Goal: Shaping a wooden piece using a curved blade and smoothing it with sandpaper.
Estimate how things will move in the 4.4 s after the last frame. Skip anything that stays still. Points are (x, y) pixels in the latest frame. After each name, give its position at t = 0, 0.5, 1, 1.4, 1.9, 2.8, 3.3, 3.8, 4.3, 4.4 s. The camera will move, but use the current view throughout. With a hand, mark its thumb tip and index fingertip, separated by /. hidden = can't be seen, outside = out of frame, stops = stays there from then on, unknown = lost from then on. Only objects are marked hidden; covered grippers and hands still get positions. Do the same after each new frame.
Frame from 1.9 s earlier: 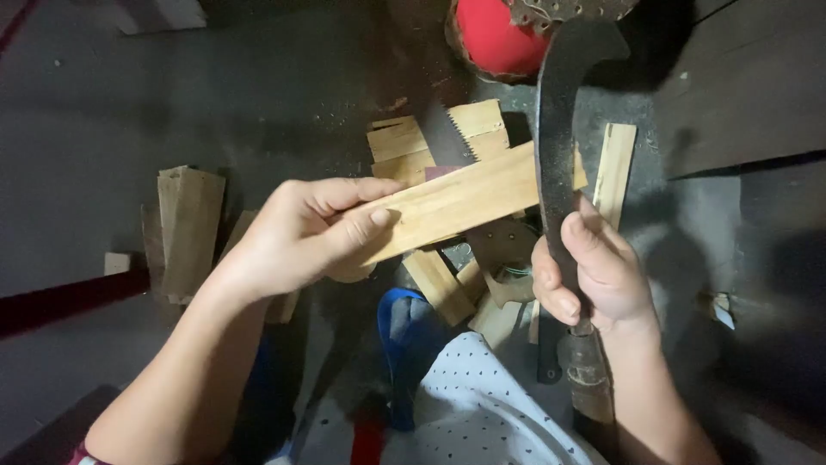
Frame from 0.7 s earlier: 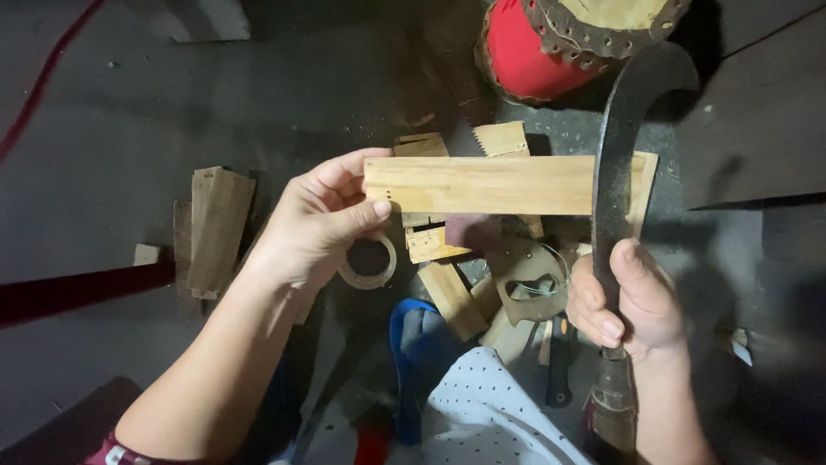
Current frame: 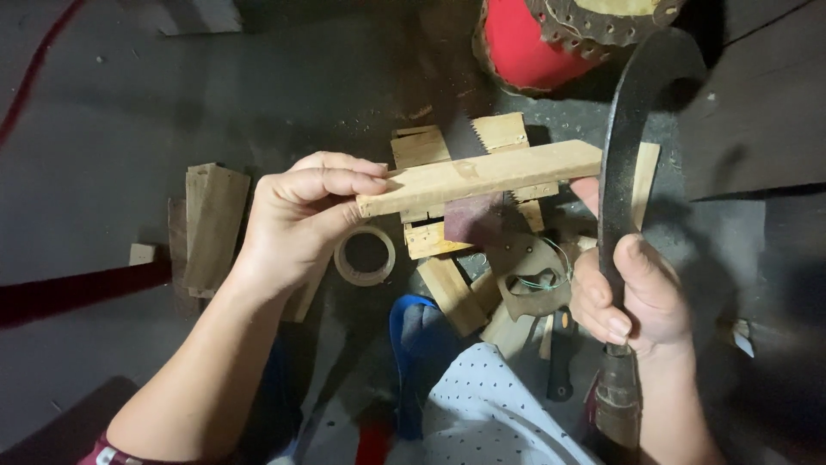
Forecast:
light wooden plank: (483, 177) (475, 208) (467, 188) (451, 167) (412, 197) (466, 203) (451, 213) (427, 183) (444, 215) (454, 212)
curved billhook blade: (616, 239) (615, 235) (602, 233) (557, 244) (549, 243) (468, 246) (494, 234) (584, 228) (489, 242) (487, 240)
left hand: (373, 205)/(380, 187) (365, 223)/(362, 231) (387, 169)/(392, 149) (443, 187)/(462, 168) (414, 230)/(430, 172) (446, 201)/(451, 229) (442, 198)/(455, 223) (420, 193)/(443, 168) (445, 216)/(467, 198) (453, 216)/(475, 200)
right hand: (630, 246)/(579, 188) (620, 242)/(598, 300) (607, 242)/(588, 305) (564, 250)/(532, 215) (544, 219)/(543, 245) (474, 226)/(472, 290) (507, 231)/(484, 259) (594, 217)/(542, 242) (525, 229)/(493, 270) (497, 236)/(476, 288)

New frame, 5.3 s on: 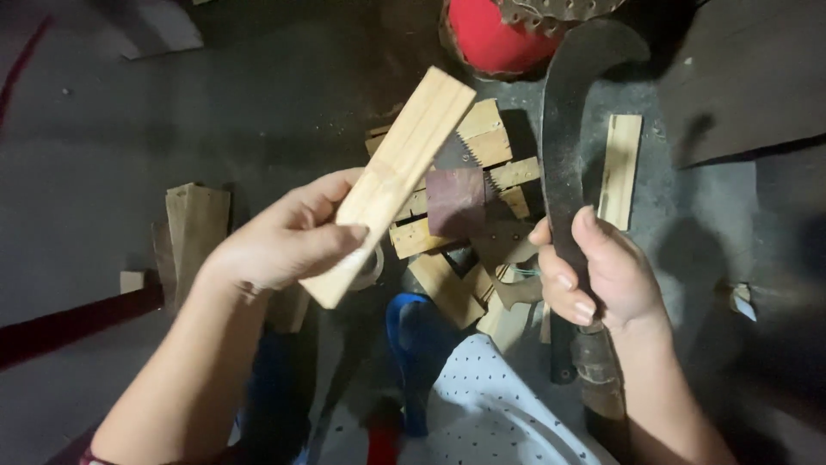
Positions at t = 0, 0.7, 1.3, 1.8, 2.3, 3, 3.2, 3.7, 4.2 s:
light wooden plank: (390, 185) (410, 168) (509, 160) (457, 189) (433, 203) (461, 203) (420, 218) (444, 209) (459, 193)
curved billhook blade: (569, 226) (543, 227) (429, 266) (461, 250) (489, 232) (437, 255) (509, 227) (434, 252) (435, 258)
left hand: (371, 241)/(396, 183) (381, 193)/(412, 153) (449, 167)/(476, 186) (410, 180)/(435, 219) (395, 188)/(421, 237) (418, 202)/(424, 237) (385, 202)/(405, 246) (402, 215)/(413, 237) (406, 224)/(429, 231)
right hand: (584, 211)/(536, 234) (556, 225)/(515, 249) (440, 250)/(459, 341) (474, 246)/(449, 288) (499, 239)/(468, 278) (463, 257)/(438, 307) (523, 224)/(485, 261) (455, 259)/(431, 296) (452, 252)/(461, 334)

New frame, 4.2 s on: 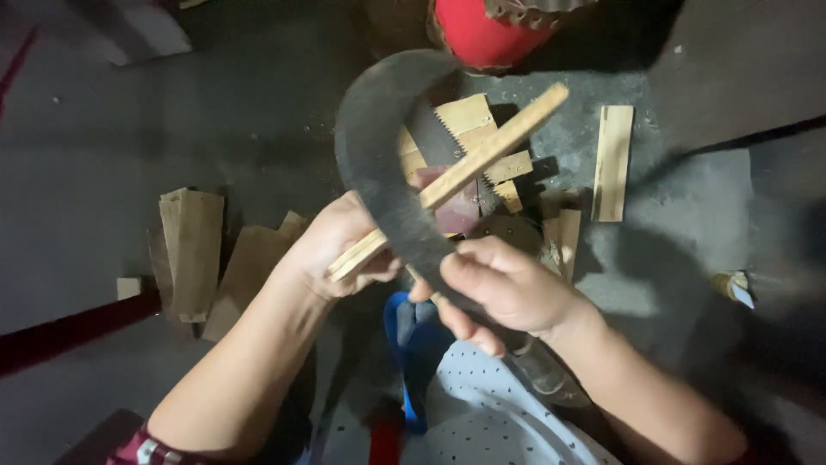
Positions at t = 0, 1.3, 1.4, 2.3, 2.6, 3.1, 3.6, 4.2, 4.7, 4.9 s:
light wooden plank: (448, 185) (427, 204) (405, 220) (394, 178) (451, 148) (483, 126) (508, 143) (490, 145) (449, 193) (447, 172)
curved billhook blade: (423, 251) (458, 226) (503, 210) (558, 201) (470, 220) (401, 263) (400, 263) (399, 262) (448, 237) (409, 257)
left hand: (396, 218)/(419, 225) (372, 190)/(417, 233) (358, 202)/(399, 235) (345, 199)/(406, 201) (392, 154)/(434, 177) (432, 134)/(474, 169) (433, 138)/(484, 153) (410, 153)/(468, 170) (389, 203)/(422, 213) (386, 201)/(411, 211)
right hand: (440, 244)/(451, 327) (469, 222)/(472, 301) (516, 213)/(481, 245) (574, 205)/(528, 234) (491, 239)/(455, 280) (437, 276)/(405, 317) (430, 273)/(408, 328) (424, 272)/(408, 320) (463, 232)/(448, 295) (431, 263)/(413, 313)

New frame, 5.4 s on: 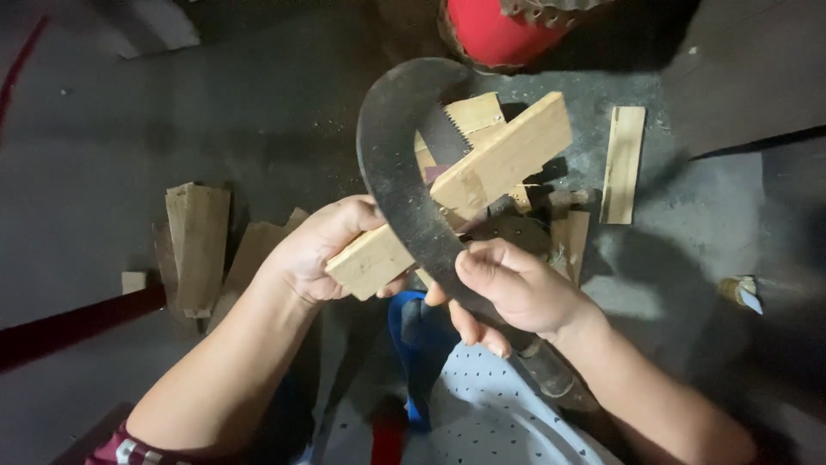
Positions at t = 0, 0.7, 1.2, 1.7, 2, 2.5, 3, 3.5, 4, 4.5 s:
light wooden plank: (452, 198) (410, 205) (433, 192) (424, 207) (384, 203) (419, 196) (416, 192) (407, 199) (384, 169) (391, 168)
curved billhook blade: (438, 249) (548, 210) (435, 243) (448, 232) (588, 203) (547, 211) (542, 214) (537, 215) stops
left hand: (382, 226)/(426, 216) (351, 218)/(403, 203) (394, 207)/(414, 216) (387, 221)/(416, 221) (346, 221)/(381, 225) (369, 209)/(415, 233) (360, 220)/(423, 233) (351, 221)/(413, 230) (333, 219)/(404, 217) (347, 204)/(407, 204)
right hand: (455, 258)/(433, 300) (571, 204)/(520, 234) (457, 248)/(437, 298) (469, 235)/(454, 290) (604, 199)/(558, 223) (564, 211)/(522, 230) (559, 214)/(520, 237) (554, 216)/(517, 238) (554, 220)/(516, 239) (547, 222)/(513, 241)

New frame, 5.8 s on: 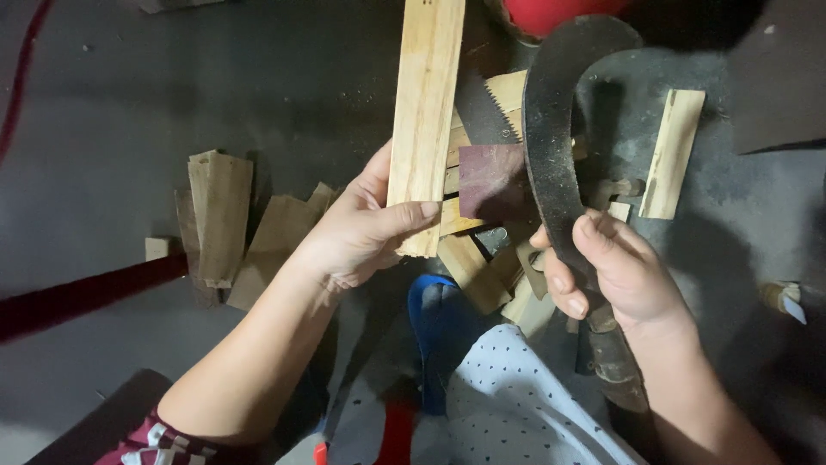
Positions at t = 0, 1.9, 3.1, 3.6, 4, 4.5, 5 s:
light wooden plank: (423, 114) (534, 206) (546, 128) (488, 185) (492, 161) (545, 111) (528, 120)
curved billhook blade: (561, 217) (553, 223) (456, 246) (578, 227) (556, 212) (441, 253) (435, 268)
left hand: (433, 214)/(440, 140) outside (475, 161)/(487, 192) (419, 192)/(440, 201) (411, 189)/(437, 172) (467, 158)/(493, 149) (419, 180)/(442, 182)
right hand: (579, 224)/(537, 244) (571, 215)/(545, 281) (480, 243)/(464, 306) (582, 218)/(537, 252) (562, 212)/(524, 255) (472, 257)/(443, 299) (457, 280)/(461, 350)

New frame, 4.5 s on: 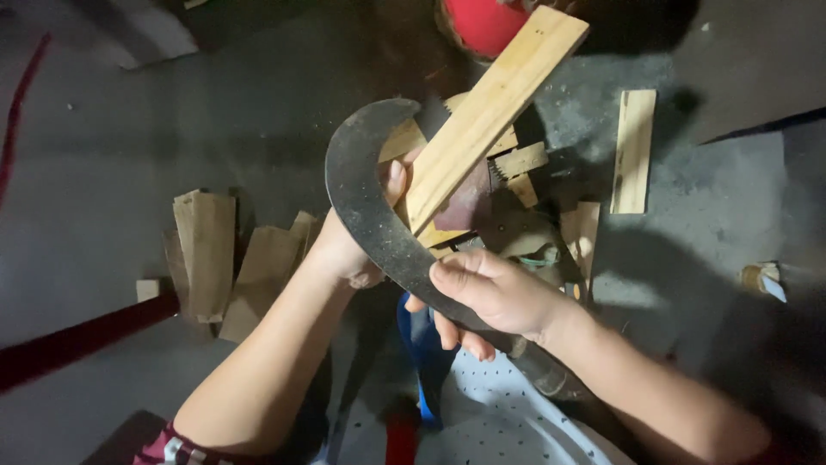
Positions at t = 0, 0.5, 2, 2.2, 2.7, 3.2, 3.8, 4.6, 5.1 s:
light wooden plank: (488, 127) (476, 136) (476, 212) (498, 193) (467, 184) (463, 202) (477, 197) (448, 209) (421, 181)
curved billhook blade: (410, 266) (401, 279) (531, 227) (541, 216) (492, 225) (498, 221) (437, 243) (452, 232) (508, 264)
left hand: (422, 176)/(447, 165) (383, 200)/(405, 200) (394, 255)/(413, 216) (404, 245)/(409, 201) (401, 213)/(432, 242) (366, 218)/(392, 271) (373, 209)/(394, 258) (346, 217)/(355, 259) (360, 243)/(376, 213)
right hand: (439, 267)/(417, 310) (422, 288)/(433, 356) (544, 207)/(514, 232) (554, 209)/(518, 214) (495, 221)/(483, 294) (498, 215)/(500, 285) (468, 242)/(469, 285) (480, 226)/(475, 274) (506, 261)/(503, 291)

